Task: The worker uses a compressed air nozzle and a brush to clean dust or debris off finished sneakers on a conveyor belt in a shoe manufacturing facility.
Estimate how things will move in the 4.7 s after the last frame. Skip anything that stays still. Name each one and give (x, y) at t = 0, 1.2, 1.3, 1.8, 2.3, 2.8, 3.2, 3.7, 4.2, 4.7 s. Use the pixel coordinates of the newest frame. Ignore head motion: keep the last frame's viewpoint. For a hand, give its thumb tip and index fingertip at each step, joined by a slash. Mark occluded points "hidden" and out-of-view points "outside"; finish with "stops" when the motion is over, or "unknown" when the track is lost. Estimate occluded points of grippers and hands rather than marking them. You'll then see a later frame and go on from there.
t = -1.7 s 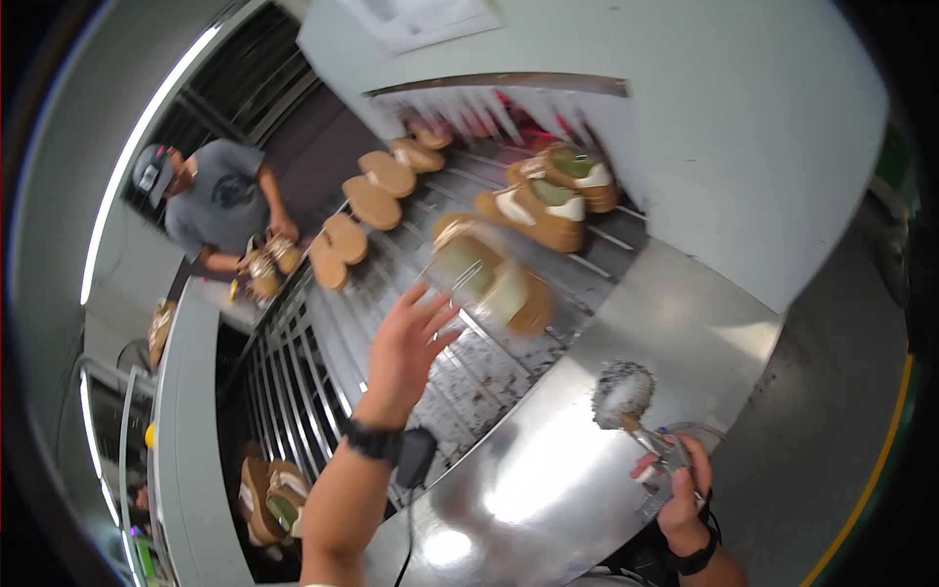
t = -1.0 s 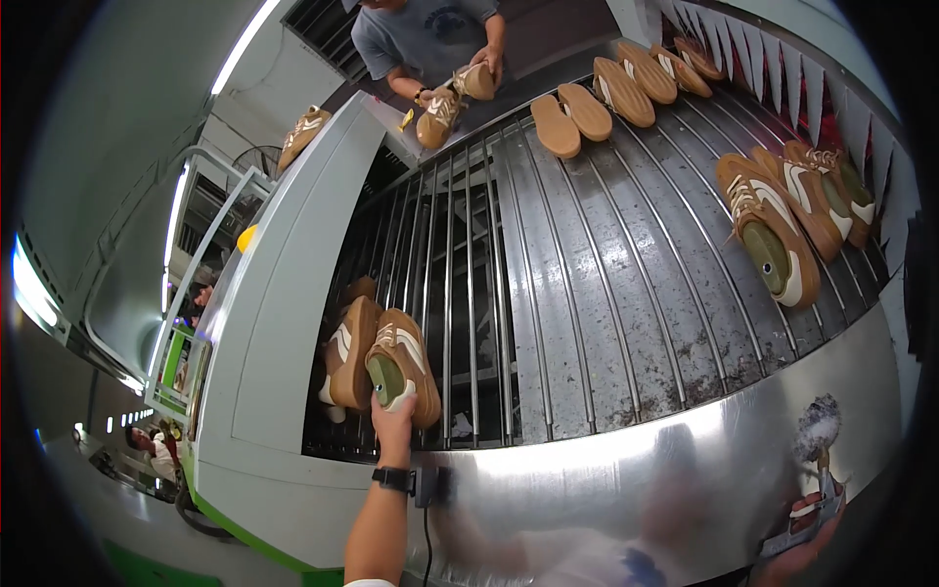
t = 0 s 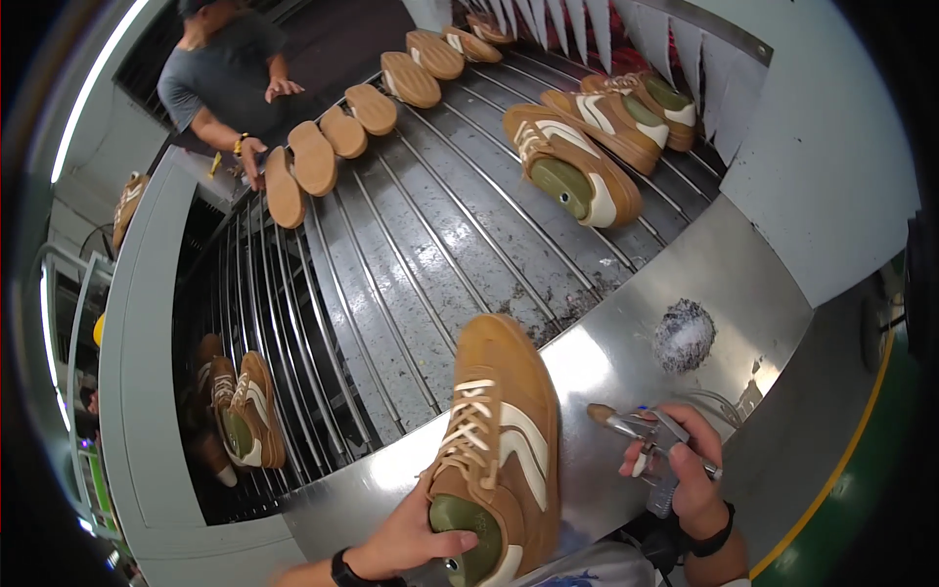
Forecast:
metal air gun with brush tip: (660, 440) (619, 472) (617, 474) (634, 532) (729, 380) (551, 478) (515, 479) (560, 504) (632, 519) (728, 383)
tan sneaker with white stripes: (496, 455) (492, 441) (490, 443) (494, 449) (499, 507) (467, 511) (466, 508) (470, 510) (486, 518) (517, 506)
left hand: (481, 538)/(469, 461) (474, 543)/(482, 481) (470, 545)/(478, 483) (470, 544)/(473, 481) (438, 553)/(448, 511) (462, 559)/(475, 543) (461, 564)/(477, 550) (454, 559)/(473, 546) (459, 559)/(477, 545) (455, 558)/(466, 519)
right hand: (680, 446)/(652, 413) (619, 482)/(601, 457) (617, 490)/(600, 464) (639, 553)/(625, 517) (753, 378)/(737, 355) (552, 483)/(538, 463) (503, 487)/(500, 471) (551, 522)/(549, 499) (629, 540)/(623, 513) (748, 381)/(717, 368)

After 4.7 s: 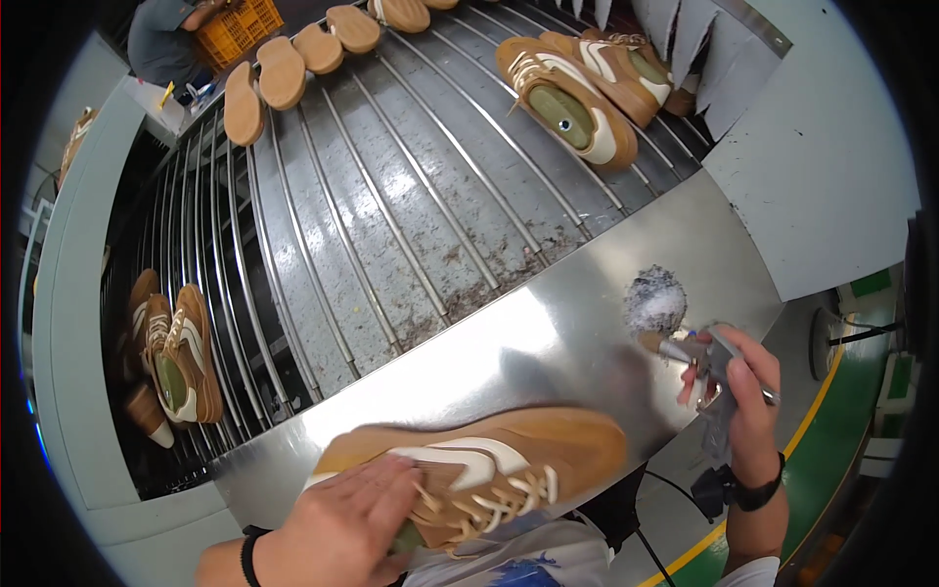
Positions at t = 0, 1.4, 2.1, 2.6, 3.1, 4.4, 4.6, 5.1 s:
metal air gun with brush tip: (713, 362) (664, 434) (689, 429) (679, 393) (708, 376) (546, 455) (543, 456) (533, 485)
tan sneaker with white stripes: (469, 477) (480, 463) (425, 422) (552, 18) stops
tan sneaker with white stripes: (189, 357) (189, 357) (189, 357) (189, 357) (201, 352) (451, 435) stops
left hand: (405, 538)/(415, 494) (381, 554)/(376, 488) (373, 522)/(373, 440) (471, 92)/(470, 89) (190, 409)/(166, 397) (445, 540)/(443, 459) (441, 537)/(438, 452) (439, 537)/(439, 449)
right hand: (738, 364)/(699, 344) (681, 448)/(652, 431) (707, 455)/(682, 415) (708, 415)/(680, 378) (738, 392)/(719, 354) (560, 490)/(542, 432) (548, 495)/(537, 434) (531, 521)/(526, 462)

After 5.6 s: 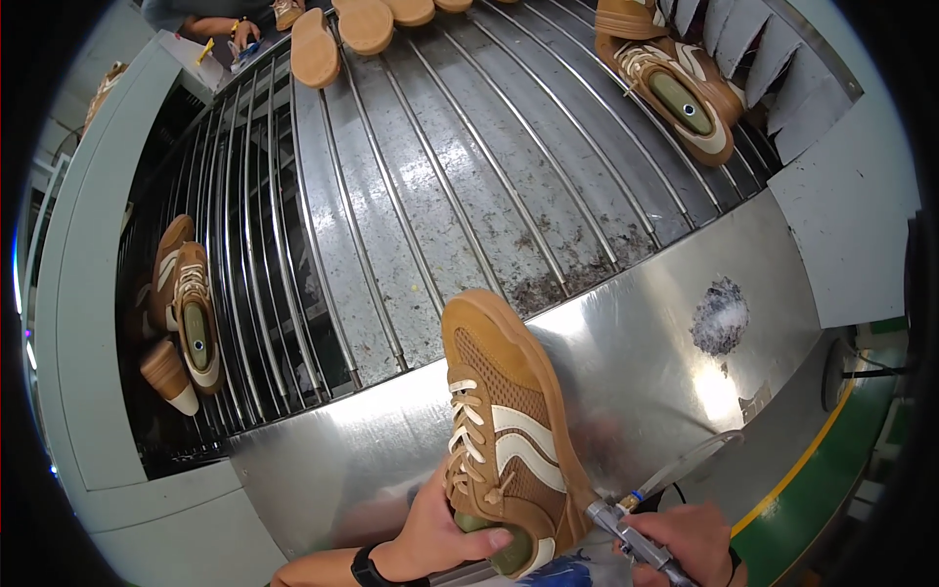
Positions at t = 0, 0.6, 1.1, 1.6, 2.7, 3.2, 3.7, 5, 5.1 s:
metal air gun with brush tip: (638, 543) (755, 389) (674, 437) (586, 442) (727, 460) (586, 401) (703, 393) (703, 338) (701, 337)
tan sneaker with white stripes: (509, 433) (515, 413) (501, 449) (487, 440) (516, 439) (514, 451) (510, 449) (527, 461) (524, 460)
left hand: (512, 533)/(495, 446) (458, 502)/(439, 454) (452, 493)/(456, 486) (469, 496)/(470, 488) (463, 489)/(477, 464) (454, 488)/(468, 468) (449, 484)/(464, 472) (462, 556)/(458, 506) (461, 555)/(457, 509)
right hand: (635, 575)/(634, 522) (770, 396)/(761, 361) (712, 443)/(668, 406) (592, 465)/(574, 423) (766, 474)/(728, 439) (563, 437)/(567, 369) (689, 435)/(673, 371) (713, 347)/(675, 343) (717, 345)/(670, 346)

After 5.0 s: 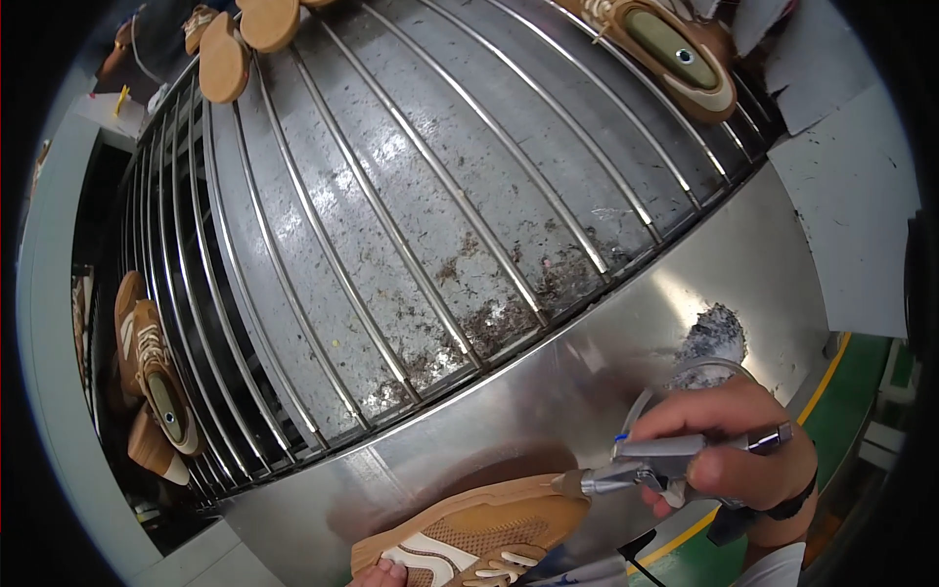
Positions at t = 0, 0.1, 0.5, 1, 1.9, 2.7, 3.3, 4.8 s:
metal air gun with brush tip: (668, 459) (661, 467) (650, 481) (668, 539) (761, 364) (756, 396) (739, 399) (677, 522)
tan sneaker with white stripes: (469, 540) (467, 539) (474, 537) (472, 531) (588, 49) stops
tan sneaker with white stripes: (155, 446) (155, 446) (155, 446) (155, 446) (155, 446) (171, 430) (166, 444) (455, 545)
left hand: outside/(404, 584) outside/(405, 586) outside outside/(393, 570) (442, 439)/(427, 374) (138, 434)/(154, 419) (166, 442)/(146, 457) outside/(426, 530)
right hand: (674, 488)/(630, 452) (673, 504)/(622, 458) (641, 515)/(602, 473) (701, 567)/(659, 521) (710, 389)/(770, 331) (748, 392)/(774, 355) (734, 417)/(756, 366) (700, 541)/(691, 472)

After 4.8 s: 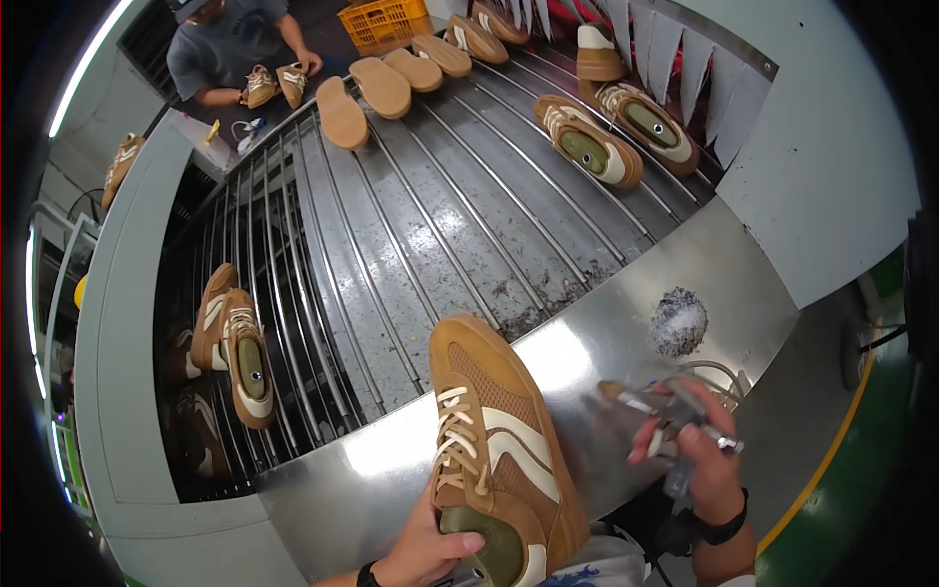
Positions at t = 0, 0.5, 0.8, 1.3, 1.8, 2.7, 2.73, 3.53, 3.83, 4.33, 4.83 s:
metal air gun with brush tip: (672, 414) (615, 418) (609, 417) (616, 427) (648, 496) (724, 376) (719, 379) (517, 440) (508, 448) (582, 474) (636, 481)
tan sneaker with white stripes: (502, 455) (500, 440) (500, 437) (501, 441) (499, 439) (489, 462) (486, 461) (447, 470) (446, 473) (449, 471) (460, 468)
left hand: (481, 534)/(475, 462) (490, 551)/(479, 478) (487, 551)/(488, 484) (493, 555)/(478, 480) (490, 554)/(473, 478) (441, 522)/(465, 499) (444, 524)/(468, 503) (450, 542)/(471, 526) (454, 545)/(476, 528) (447, 534)/(468, 518) (457, 535)/(473, 515)
right hand: (693, 420)/(672, 377) (619, 446)/(594, 400) (613, 437)/(589, 399) (616, 445)/(597, 407) (652, 524)/(635, 475) (731, 376)/(720, 351) (729, 382)/(715, 357) (505, 472)/(490, 436) (514, 486)/(490, 441) (573, 507)/(562, 466) (634, 506)/(620, 470)

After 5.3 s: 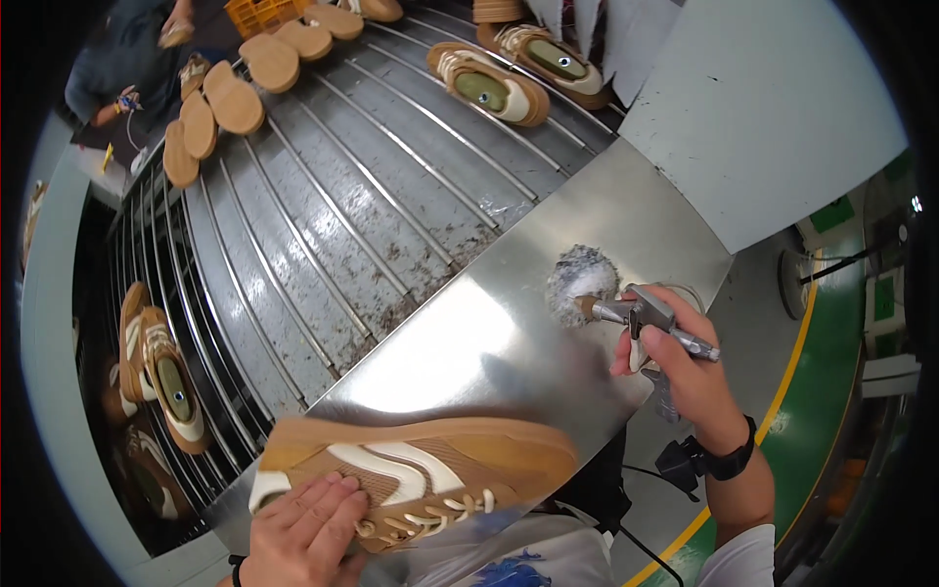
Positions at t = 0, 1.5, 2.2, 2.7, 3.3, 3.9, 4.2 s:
metal air gun with brush tip: (646, 318) (513, 311) (591, 485) (642, 354) (669, 342) (656, 328) (661, 329)
tan sneaker with white stripes: (411, 477) (400, 412) (429, 451) (449, 80) (525, 21) stops
tan sneaker with white stripes: (172, 382) (172, 382) (172, 382) (172, 382) (179, 360) (185, 359) (187, 368)
left hand: (358, 544)/(359, 500) (378, 566)/(337, 475) (370, 549)/(340, 471) (401, 44)/(429, 59) (186, 368)/(152, 357) (184, 346)/(170, 339) (173, 369)/(161, 359)
right hand: (643, 339)/(621, 303) (501, 335)/(481, 333) (587, 509)/(580, 462) (651, 367)/(632, 330) (677, 354)/(654, 313) (682, 335)/(666, 298) (676, 343)/(662, 304)

